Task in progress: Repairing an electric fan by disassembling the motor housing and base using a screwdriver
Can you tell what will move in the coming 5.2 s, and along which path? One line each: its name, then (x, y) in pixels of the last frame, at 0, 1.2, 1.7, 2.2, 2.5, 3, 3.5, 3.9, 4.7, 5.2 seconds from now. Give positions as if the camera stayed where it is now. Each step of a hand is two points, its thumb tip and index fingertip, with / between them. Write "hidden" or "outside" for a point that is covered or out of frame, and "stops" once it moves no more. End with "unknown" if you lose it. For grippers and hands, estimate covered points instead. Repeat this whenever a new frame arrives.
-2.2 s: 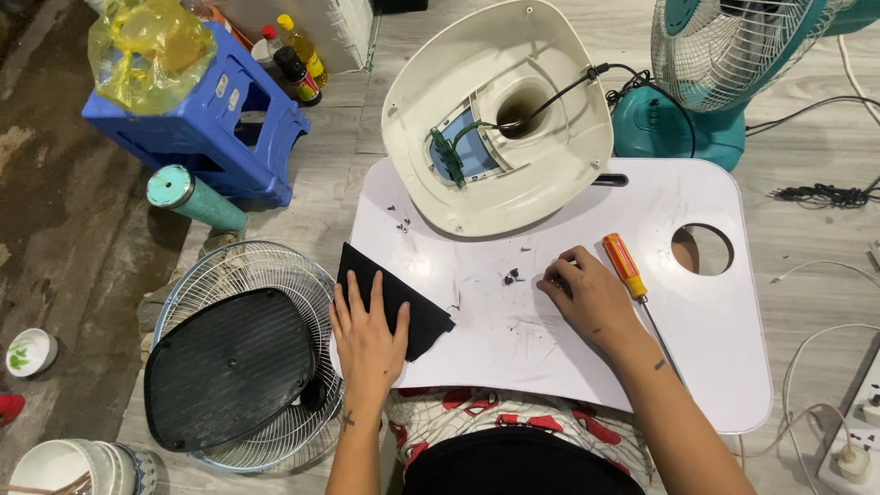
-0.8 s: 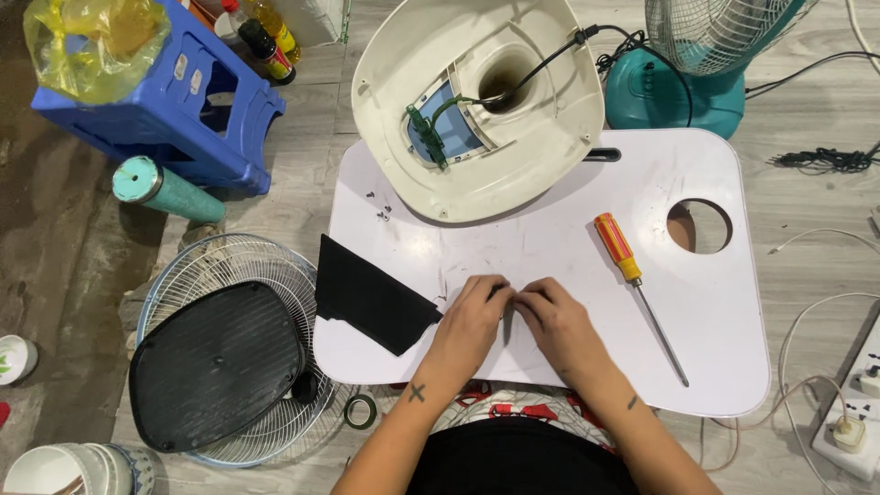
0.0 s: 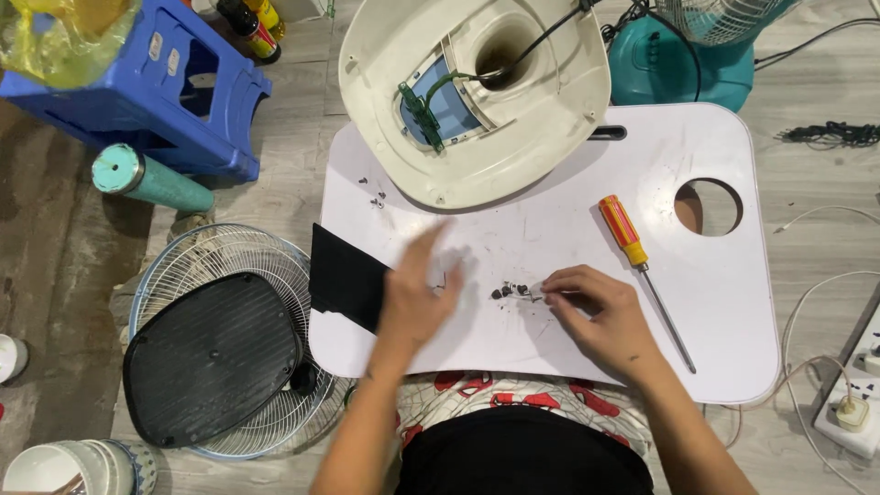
white Senko fan body: (474, 91) (508, 55) (515, 57) (505, 95) (507, 110) (513, 121) (565, 124) (565, 108) (526, 146) (536, 166)
left hand: (460, 259)/(445, 220) outside outside (598, 171)/(602, 138) (589, 265)/(598, 244) (376, 263)/(377, 278) (429, 218)/(427, 214) (496, 300)/(498, 282) (513, 343)/(526, 322) (487, 328)/(493, 305)
right hand: (550, 301)/(545, 292) outside outside outside outside (553, 2)/outside (609, 14)/outside outside (542, 75)/outside (550, 101)/(564, 9)

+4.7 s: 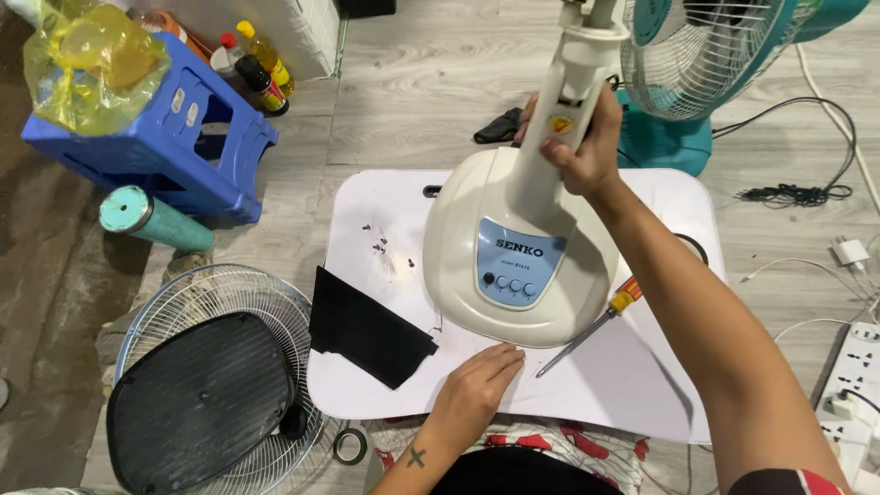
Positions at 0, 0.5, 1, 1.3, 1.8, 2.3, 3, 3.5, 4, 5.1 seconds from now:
white Senko fan body: (531, 201) (539, 220) (533, 216) (535, 213) (548, 185) (545, 186) (564, 191) (577, 191) (592, 181) (590, 191)
red and yellow screwdriver: (608, 313) (608, 313) (608, 313) (608, 313) (608, 313) (608, 313) (624, 313) (686, 296) (802, 128) (723, 275)
left hand: (511, 379)/(523, 358) (487, 363)/(493, 342) (484, 351)/(489, 340) (470, 349)/(477, 341) (385, 343)/(376, 318) (380, 335)/(371, 311) (542, 176)/(511, 120) (605, 94)/(552, 66) (607, 90)/(553, 60) (644, 74)/(627, 37)
right hand: (541, 144)/(554, 76) (547, 164)/(559, 96) (529, 174)/(561, 111) (525, 170)/(553, 112) (513, 177)/(547, 105) (546, 188)/(553, 121) (649, 310)/(639, 278) (725, 299)/(691, 278) (796, 163)/(795, 117) (693, 299)/(687, 284)

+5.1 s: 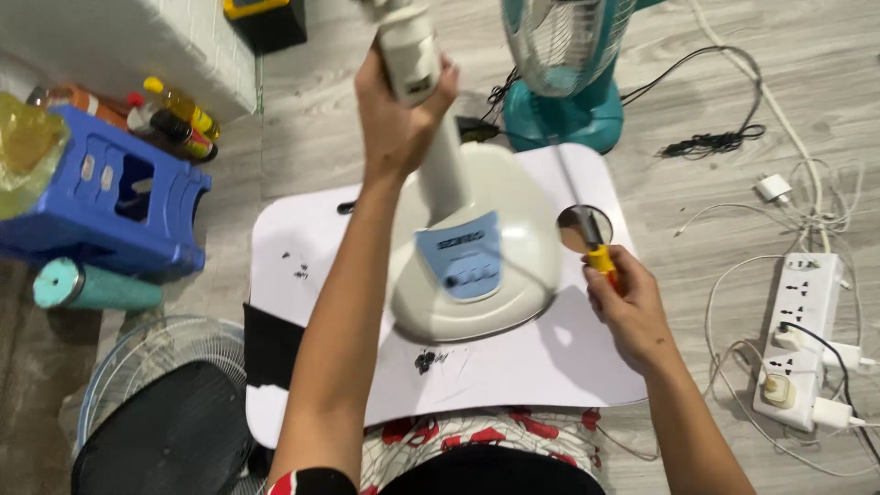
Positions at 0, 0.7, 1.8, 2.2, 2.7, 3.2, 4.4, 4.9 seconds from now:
white Senko fan body: (447, 193) (471, 178) (455, 183) (451, 174) (461, 179) (461, 174) (446, 176) (450, 173)
red and yellow screwdriver: (594, 247) (585, 249) (545, 178) (601, 204) (628, 216) (637, 216) (603, 237) (649, 215)
left hand: (461, 77)/(439, 46) (494, 106)/(466, 43) (486, 143)/(453, 119) (485, 136)/(443, 97) (478, 142)/(456, 118) (482, 149)/(438, 112) (475, 150)/(450, 123) (479, 149)/(452, 122)
right hand: (585, 273)/(581, 260) (577, 265)/(586, 240) (542, 197)/(545, 157) (605, 215)/(606, 163) (619, 226)/(617, 170) (639, 232)/(612, 175) (635, 254)/(594, 191) (728, 178)/(744, 154)

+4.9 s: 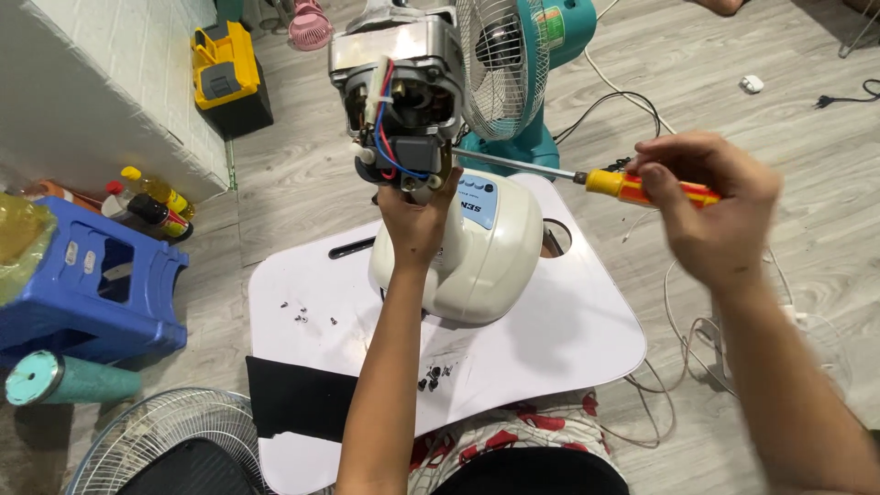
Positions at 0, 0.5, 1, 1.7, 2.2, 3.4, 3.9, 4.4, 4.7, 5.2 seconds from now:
right hand: (642, 166)/(648, 148) (686, 168)/(712, 158) (657, 209)/(744, 161) (675, 206)/(723, 176) (689, 212)/(729, 174) (692, 211)/(724, 173) (682, 208)/(726, 183) (686, 214)/(732, 185) (671, 203)/(765, 171) (690, 224)/(746, 188)

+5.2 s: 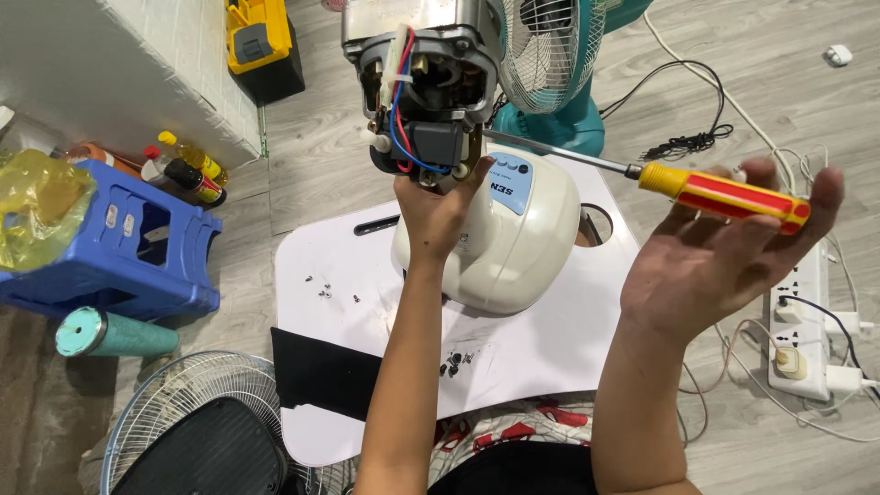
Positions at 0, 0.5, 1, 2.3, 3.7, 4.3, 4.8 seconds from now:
left hand: (490, 164)/(466, 144) (491, 165)/(465, 144) (492, 165)/(468, 142) (489, 169)/(457, 133) (471, 167)/(446, 131) (422, 144)/(426, 137) (421, 155)/(424, 146)
right hand: (754, 226)/(827, 187) (737, 210)/(836, 191) (739, 212)/(824, 180) (736, 192)/(841, 168) (743, 197)/(787, 183) (748, 195)/(775, 184) (744, 193)/(769, 182)

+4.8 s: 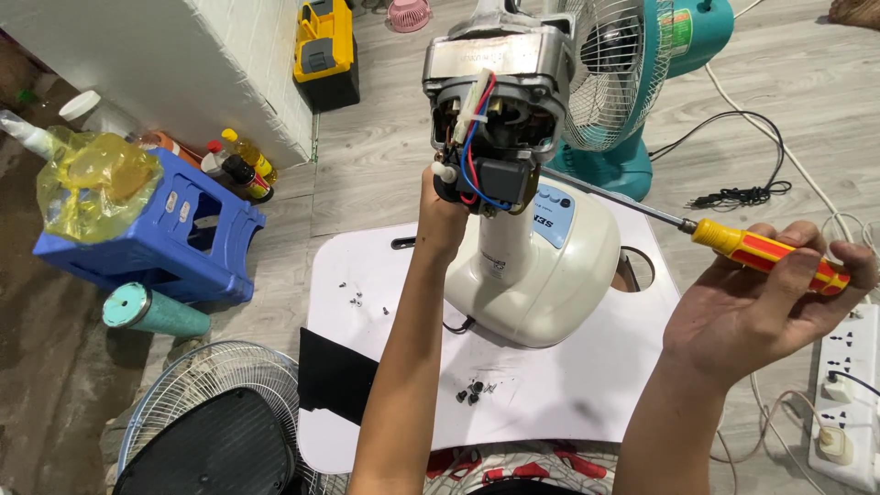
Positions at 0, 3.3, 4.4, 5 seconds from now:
white Senko fan body: (506, 209) (509, 251) (486, 220) (494, 223)
red and yellow screwdriver: (694, 228) hidden outside outside
left hand: (469, 175)/(474, 166) (579, 475)/(601, 469) (503, 177)/(484, 153) (520, 170)/(505, 149)

